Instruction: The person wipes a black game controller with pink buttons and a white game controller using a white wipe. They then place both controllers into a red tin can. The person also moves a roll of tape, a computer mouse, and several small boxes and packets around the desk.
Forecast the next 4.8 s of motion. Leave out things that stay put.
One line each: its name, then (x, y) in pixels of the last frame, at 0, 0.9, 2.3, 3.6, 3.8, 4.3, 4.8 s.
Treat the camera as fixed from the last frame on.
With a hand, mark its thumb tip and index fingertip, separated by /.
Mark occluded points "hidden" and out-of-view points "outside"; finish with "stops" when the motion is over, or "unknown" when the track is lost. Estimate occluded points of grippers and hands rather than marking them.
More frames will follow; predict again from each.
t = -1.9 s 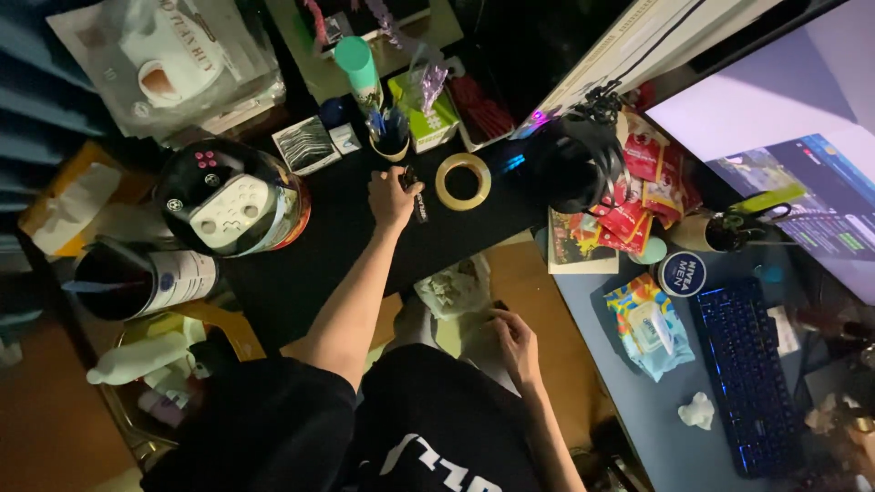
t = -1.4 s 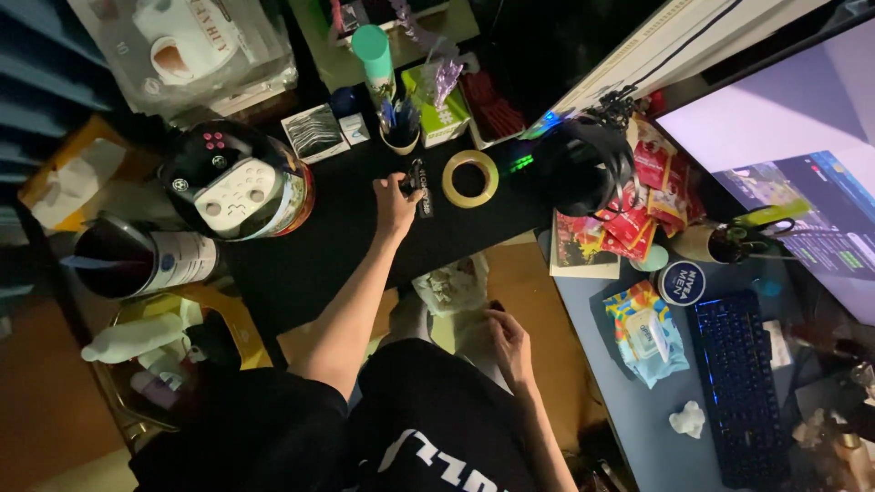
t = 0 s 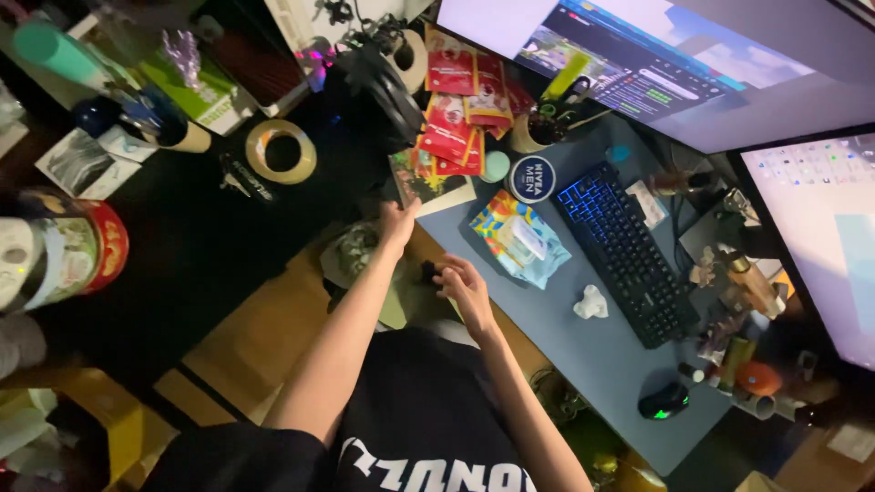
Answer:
yellow card pack with red sun: (429, 182) (461, 231) (317, 242) (157, 212) (155, 208) (159, 206) (163, 210)
left hand: (417, 201)/(410, 205) (465, 251)/(439, 249) (289, 261)/(289, 254) (191, 244)/(148, 224) (192, 240)/(146, 219) (174, 241)/(144, 225) (194, 230)/(168, 208)
right hand: (446, 269)/(446, 255) (465, 238)/(467, 236) (369, 240)/(366, 220) (340, 277)/(340, 270) (340, 280)/(339, 273) (338, 276)/(337, 269) (325, 224)/(322, 213)

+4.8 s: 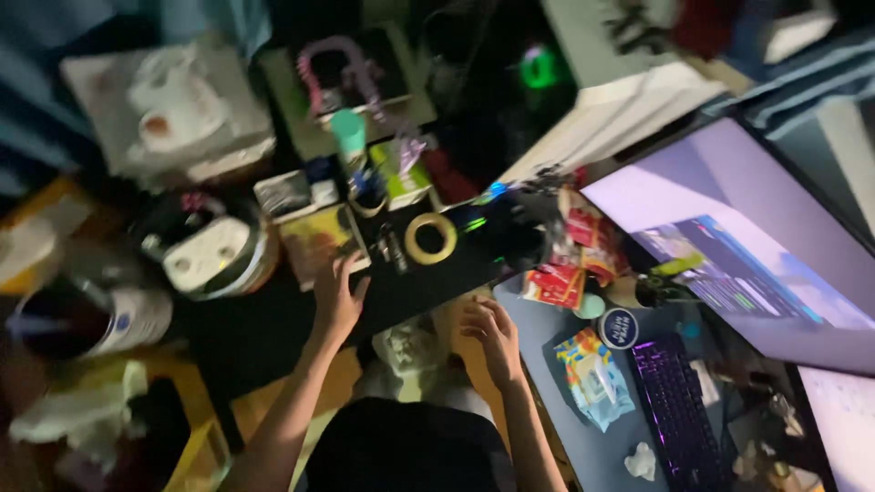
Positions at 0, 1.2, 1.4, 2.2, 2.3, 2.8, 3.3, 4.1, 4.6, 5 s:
beige cards: hidden outside outside (517, 218) (486, 243) (489, 275) (471, 273) (425, 288) (393, 300) (373, 299)
red landscape photos: (700, 25) (704, 12) (718, 14) (598, 218) (557, 240) (449, 274) (415, 257) (288, 331) (263, 328) (263, 328)
left hand: (369, 277)/(358, 253) (400, 298)/(406, 291) (407, 300)/(412, 289) (494, 247)/(503, 227) (494, 252)/(480, 217) (432, 252)/(414, 236) (387, 239)/(370, 232) (257, 328)/(254, 327) (296, 310)/(285, 303) (348, 299)/(342, 285)
right hand: (482, 310)/(477, 299) (725, 46)/(735, 56) (735, 52)/(729, 60) (616, 263)/(631, 244) (578, 277)/(593, 257) (466, 307)/(475, 290) (471, 281)/(469, 275) (449, 299)/(456, 286) (412, 310)/(419, 289) (386, 311)/(396, 280)

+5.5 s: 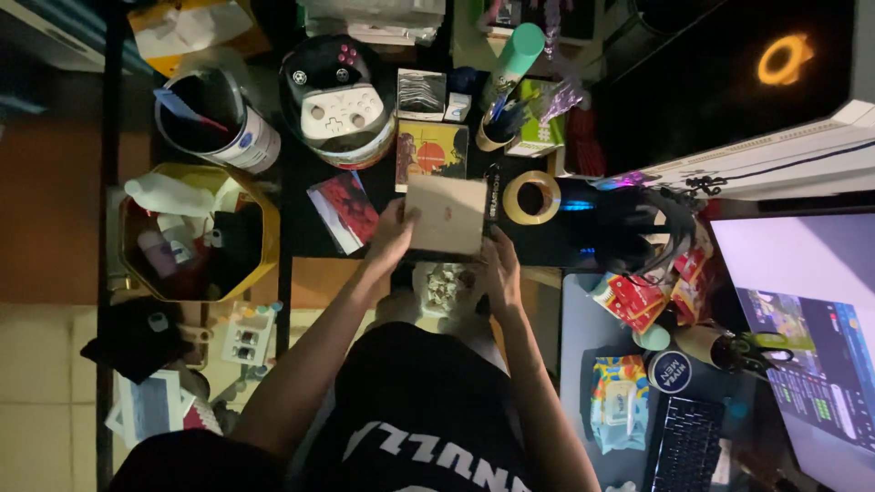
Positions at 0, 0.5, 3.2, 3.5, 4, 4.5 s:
beige cards: (446, 215) (433, 156) (441, 156) stops
white-bordered blue sea photos: (150, 407) (150, 407) (150, 407) (150, 407) (158, 407) (140, 430)
left hand: (420, 207)/(415, 202) (408, 140)/(403, 146) (305, 462)/(315, 462) (275, 485)/(274, 480) (151, 406)/(118, 387) (104, 420)/(110, 403)
right hand: (487, 242)/(492, 228) (502, 282)/(500, 274) (470, 431)/(457, 412) (427, 385)/(407, 366) (207, 411)/(224, 386) (192, 412)/(206, 393)

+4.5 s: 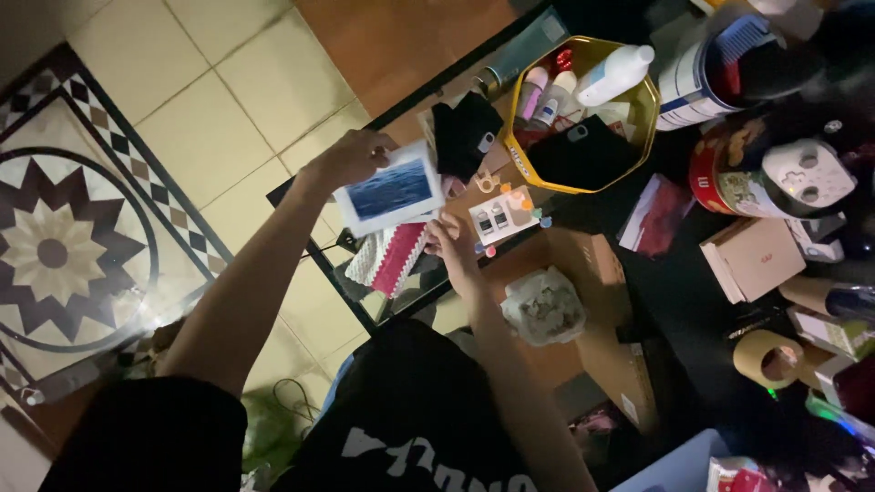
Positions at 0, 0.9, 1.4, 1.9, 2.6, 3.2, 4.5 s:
red landscape photos: (655, 216) (655, 216) (655, 216) (655, 216) (665, 228) (682, 229) (723, 297)
white-bordered blue sea photos: (390, 190) (518, 239) (641, 317) (677, 326) (632, 335) (638, 328) (748, 330)
left hand: (387, 157)/(394, 148) (518, 224)/(509, 200) (660, 297)/(675, 279) (719, 319)/(720, 300) (654, 229)/(688, 189) (674, 223)/(708, 177) (751, 281)/(778, 267)
right hand: (429, 220)/(437, 214) (544, 265)/(552, 251) (661, 349)/(670, 334) (691, 356)/(697, 346) (648, 359)/(656, 359) (653, 350)/(660, 349) (726, 326)/(724, 328)

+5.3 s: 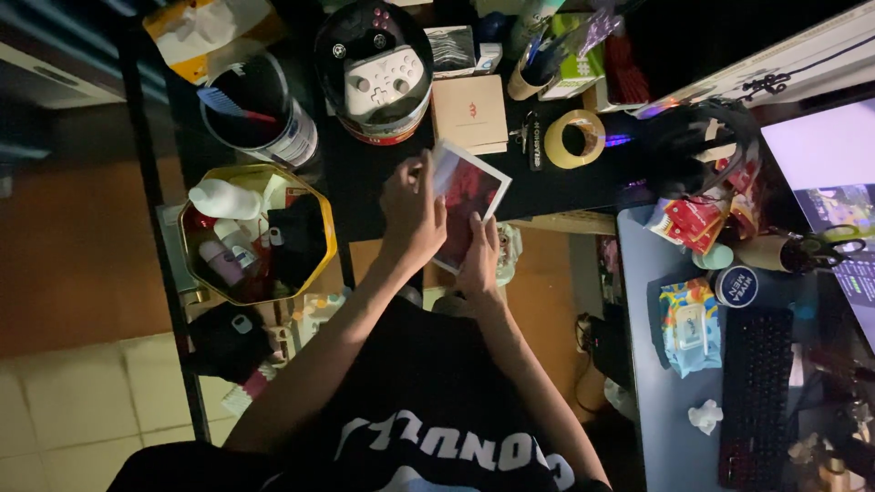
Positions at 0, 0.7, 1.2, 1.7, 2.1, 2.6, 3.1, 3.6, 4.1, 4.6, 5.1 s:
red landscape photos: (465, 201) (409, 202) (392, 192) (388, 189) stops
white-bordered blue sea photos: (496, 189) (443, 193) (430, 188) (425, 186) (429, 186) hidden hidden hidden hidden hidden hidden
red and yellow packet: hidden hidden hidden hidden hidden (752, 207) (752, 207) (752, 207) (784, 213) (841, 271) (724, 281)
red and yellow packet: hidden hidden hidden hidden hidden hidden hidden hidden (775, 221) (819, 272) (708, 293)
left hand: (438, 200)/(426, 152) (368, 199)/(361, 186) (348, 177)/(350, 164) (342, 173)/(340, 156) (392, 181)/(386, 166) (530, 258)/(542, 256) (590, 278)/(601, 276) (626, 292)/(632, 288) (663, 291)/(672, 288) (784, 287)/(727, 256) (663, 278)/(648, 244)
right hand: (475, 210)/(488, 204) (465, 245)/(466, 237) (481, 253)/(484, 248) (477, 253)/(481, 245) (484, 258)/(481, 249) (543, 273)/(546, 272) (722, 253)/(699, 250) (723, 216)/(700, 221) (768, 227)/(759, 230) (787, 296)/(790, 287) (710, 293)/(700, 283)

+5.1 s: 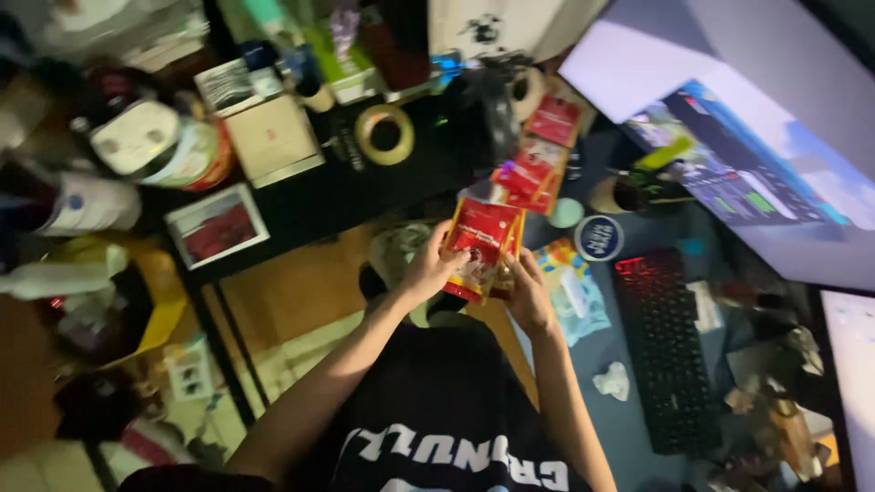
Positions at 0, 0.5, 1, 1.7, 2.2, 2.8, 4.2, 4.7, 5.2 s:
red and yellow packet: (480, 246) (308, 218) (230, 198) (166, 190) (166, 190) hidden hidden hidden hidden
red and yellow packet: (510, 257) (430, 252) (394, 261) (358, 233) (300, 202) stops
bunch of red and yellow packets: (532, 178) (532, 178) (532, 178) (532, 178) (532, 178) (532, 178) (529, 176) (551, 216) (466, 240)
left hand: (469, 253)/(455, 221) (327, 221)/(320, 200) (290, 206)/(290, 182) (332, 240)/(326, 204) (305, 230)/(294, 180) (308, 228)/(304, 183) (381, 282)/(379, 264) (447, 227)/(433, 198) (439, 227)/(426, 203)
right hand: (508, 258)/(504, 248) (438, 262)/(442, 259) (402, 277)/(405, 275) (363, 248)/(370, 234) (334, 252)/(333, 243) (373, 260)/(375, 254) (547, 176)/(546, 181) (566, 221)/(574, 221) (495, 229)/(500, 224)

